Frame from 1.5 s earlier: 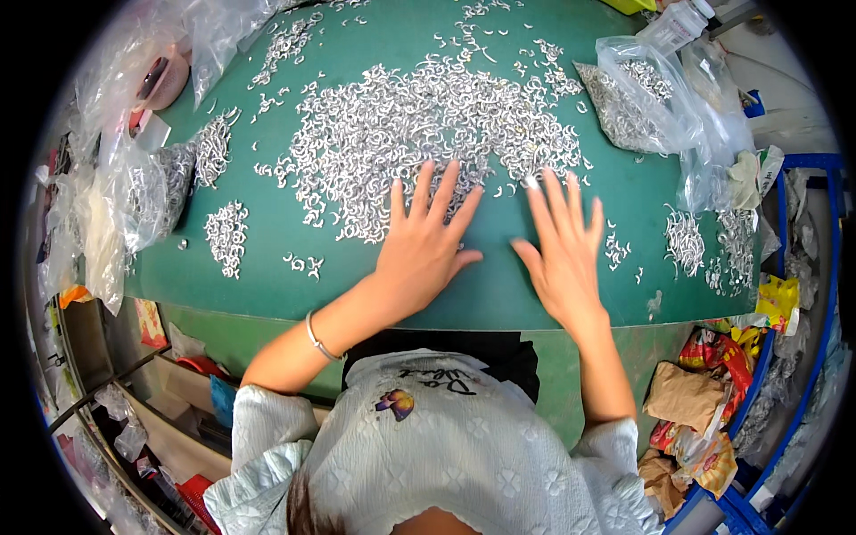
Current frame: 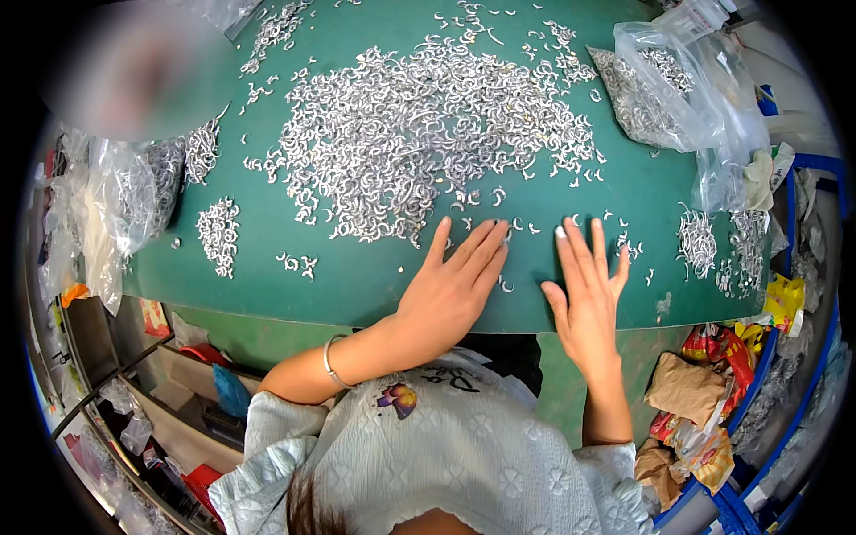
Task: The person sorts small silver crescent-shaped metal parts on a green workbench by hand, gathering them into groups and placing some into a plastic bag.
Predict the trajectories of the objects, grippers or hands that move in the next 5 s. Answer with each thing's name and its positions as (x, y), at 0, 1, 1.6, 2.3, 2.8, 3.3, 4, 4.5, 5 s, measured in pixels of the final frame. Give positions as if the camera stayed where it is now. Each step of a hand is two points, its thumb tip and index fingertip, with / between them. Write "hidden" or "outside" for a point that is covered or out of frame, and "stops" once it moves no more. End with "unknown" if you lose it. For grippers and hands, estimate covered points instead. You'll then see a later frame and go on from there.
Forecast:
left hand: (474, 286)/(499, 252) (492, 257)/(496, 244) (532, 167)/(547, 142) (450, 298)/(470, 279) (441, 304)/(456, 283) (451, 305)/(463, 281) (487, 336)/(498, 307) (391, 305)/(399, 292) (346, 277)/(353, 259)
right hand: (542, 284)/(559, 234) (553, 257)/(558, 229) (563, 256)/(564, 233) (506, 294)/(513, 239) (497, 345)/(501, 292) (485, 346)/(485, 299) (524, 301)/(512, 274) (459, 346)/(447, 294) (542, 301)/(574, 241)

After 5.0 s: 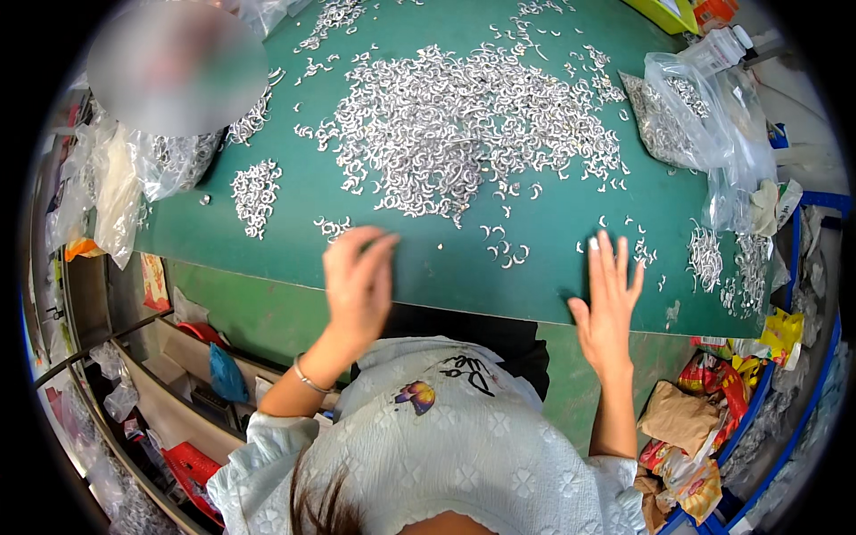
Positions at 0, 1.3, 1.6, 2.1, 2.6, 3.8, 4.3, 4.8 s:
small silver crescent metal part: hidden hidden hidden (531, 199) (729, 329) hidden hidden hidden
left hand: (380, 253)/(392, 235) (439, 295)/(457, 269) (366, 266)/(377, 251) (364, 256)/(375, 244) (378, 245)/(391, 233) (438, 244)/(470, 214) (454, 270)/(480, 240) (440, 191)/(449, 166)
right hand: (562, 297)/(596, 242) (505, 250)/(518, 192) (543, 236)/(550, 205) (532, 211)/(536, 198) (724, 330)/(730, 330) (509, 265)/(510, 218) (512, 236)/(520, 188) (523, 184)/(529, 163)

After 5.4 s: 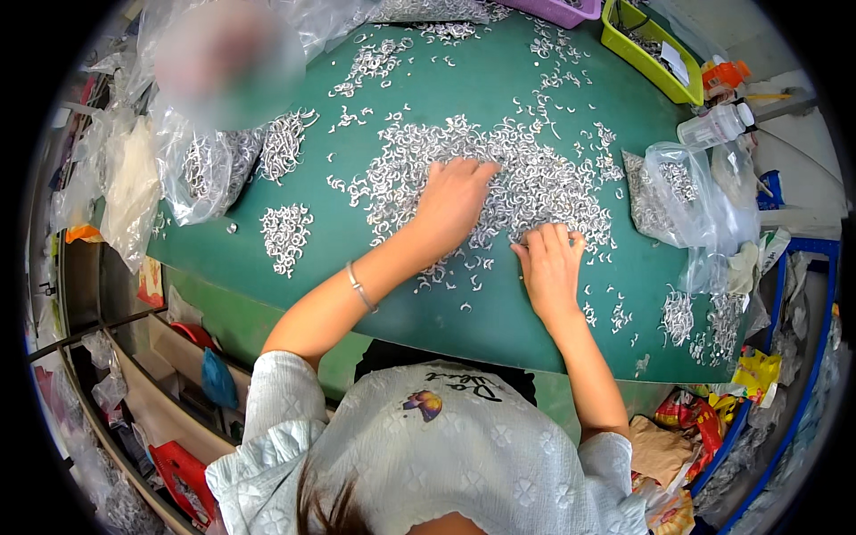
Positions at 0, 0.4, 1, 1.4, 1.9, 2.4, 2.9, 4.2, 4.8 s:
small bunch of silver metal parts: hidden hidden (482, 208) (493, 228) (493, 229) (498, 225) (498, 231) (512, 221) hidden
left hand: (488, 188)/(493, 177) (493, 187)/(495, 180) (481, 211)/(481, 195) (489, 231)/(490, 216) (483, 226)/(484, 215) (488, 231)/(488, 221) (494, 241)/(503, 214) (504, 214)/(509, 217) (476, 223)/(474, 215)
right hand: (516, 247)/(525, 241) (527, 244)/(527, 238) (529, 239)/(535, 235) (536, 238)/(537, 230) (514, 230)/(511, 213) (512, 228)/(507, 215) (515, 239)/(510, 227) (522, 223)/(516, 213) (555, 180)/(557, 171)

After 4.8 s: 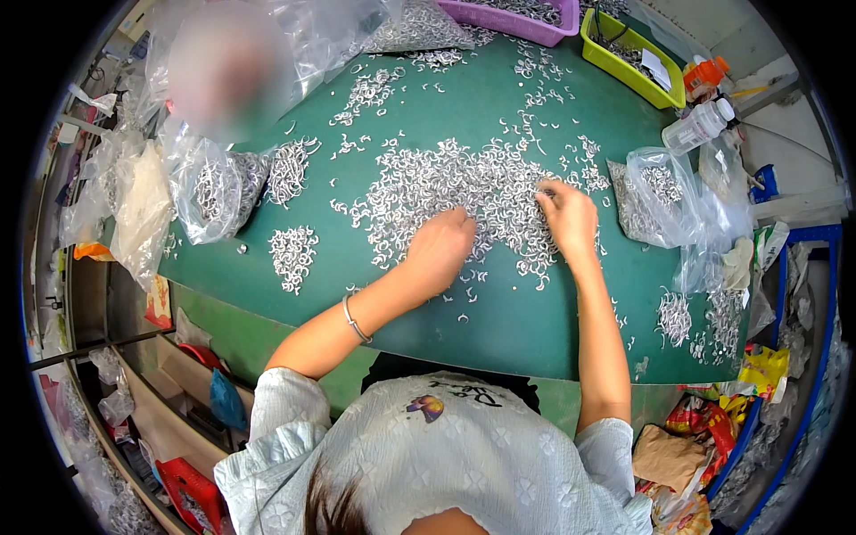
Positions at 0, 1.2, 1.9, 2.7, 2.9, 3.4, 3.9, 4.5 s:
small bunch of silver metal parts: hidden (485, 240) (487, 206) (488, 165) (463, 200) (476, 227) hidden hidden
left hand: (470, 240)/(468, 232) (473, 216)/(497, 220) (487, 145)/(480, 134) (480, 169)/(497, 167) (465, 211)/(484, 190) (461, 229)/(476, 227) (490, 230)/(494, 228) (189, 193)/(181, 196)
right hand: (543, 195)/(545, 186) (503, 233)/(505, 228) (538, 150)/(549, 152) (571, 186)/(560, 178) (563, 167)/(558, 183) (515, 165)/(526, 172) (510, 214)/(514, 221) (528, 219)/(520, 224)

